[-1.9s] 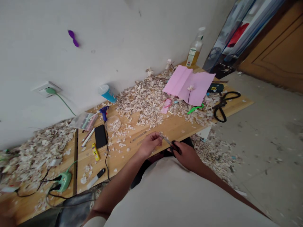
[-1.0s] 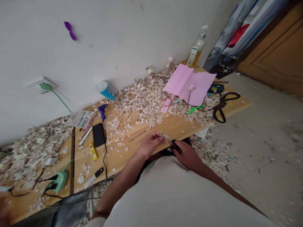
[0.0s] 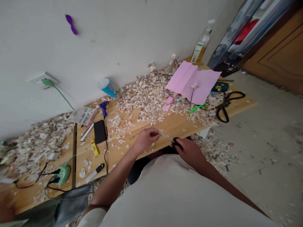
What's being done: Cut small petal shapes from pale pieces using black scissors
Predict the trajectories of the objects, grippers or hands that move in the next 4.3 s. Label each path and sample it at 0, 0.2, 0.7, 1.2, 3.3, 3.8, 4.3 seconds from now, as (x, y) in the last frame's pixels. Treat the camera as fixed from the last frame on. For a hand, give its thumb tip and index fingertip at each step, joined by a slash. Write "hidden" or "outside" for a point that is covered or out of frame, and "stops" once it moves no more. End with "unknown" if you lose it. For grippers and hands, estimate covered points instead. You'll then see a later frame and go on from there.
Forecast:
small black-handled scissors: (173, 141) (176, 140) (173, 143) (175, 141) hidden hidden (182, 167)
right hand: (177, 145)/(176, 145) (177, 145)/(177, 144) (176, 148)/(176, 148) (174, 147)/(176, 145) (162, 135)/(162, 134) (171, 156)/(166, 153) (186, 173)/(181, 166)

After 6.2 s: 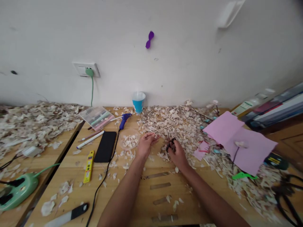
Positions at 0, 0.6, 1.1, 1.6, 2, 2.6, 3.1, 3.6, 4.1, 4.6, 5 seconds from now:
small pale piece: (155, 136) (164, 137) (165, 142) (164, 142) (163, 138) (163, 142) (162, 141) stops
left hand: (155, 135)/(153, 134) (161, 136)/(157, 135) (164, 138)/(162, 138) (165, 140)/(162, 141) (165, 139)/(162, 140) (163, 140)/(161, 140) stops
right hand: (168, 146)/(169, 140) (173, 145)/(173, 138) (170, 151)/(170, 148) (170, 151)/(168, 148) stops

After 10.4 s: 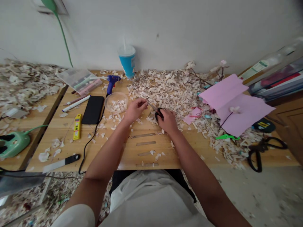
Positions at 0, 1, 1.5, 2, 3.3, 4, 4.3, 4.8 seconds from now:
small black-handled scissors: (158, 113) (158, 112) (158, 112) (159, 113) (187, 107) (188, 104) (188, 104) (190, 103)
right hand: (158, 115)/(157, 112) (159, 115)/(158, 113) (157, 116)/(158, 112) (158, 115)/(158, 112) (185, 108)/(183, 104) (186, 106)/(183, 104) stops

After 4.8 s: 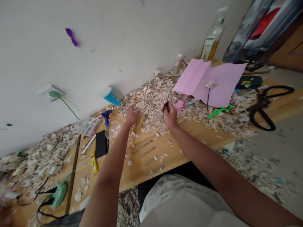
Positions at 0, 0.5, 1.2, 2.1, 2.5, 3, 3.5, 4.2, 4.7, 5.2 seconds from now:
small black-handled scissors: (167, 105) (168, 107) (167, 105) (161, 110) (153, 116) (155, 117) (155, 118) (157, 115) (156, 116) (162, 112)
pale flake: hidden hidden hidden (139, 117) (140, 118) (149, 119) (149, 120) (151, 119) (152, 118) (148, 119)
left hand: (139, 112)/(136, 107) (132, 103)/(129, 97) (144, 107)/(146, 103) (140, 116)/(142, 117) (139, 119)/(139, 116) (148, 121)/(146, 122) (150, 122)/(146, 123) (151, 120)/(150, 119) (151, 121)/(150, 119) (147, 119)/(148, 120)
right hand: (165, 107)/(163, 109) (166, 107)/(164, 108) (165, 107)/(164, 109) (161, 112)/(158, 111) (153, 120)/(151, 118) (151, 120)/(150, 117) (151, 122)/(150, 119) (153, 119)/(153, 117) (153, 120)/(153, 118) (157, 115)/(157, 112)

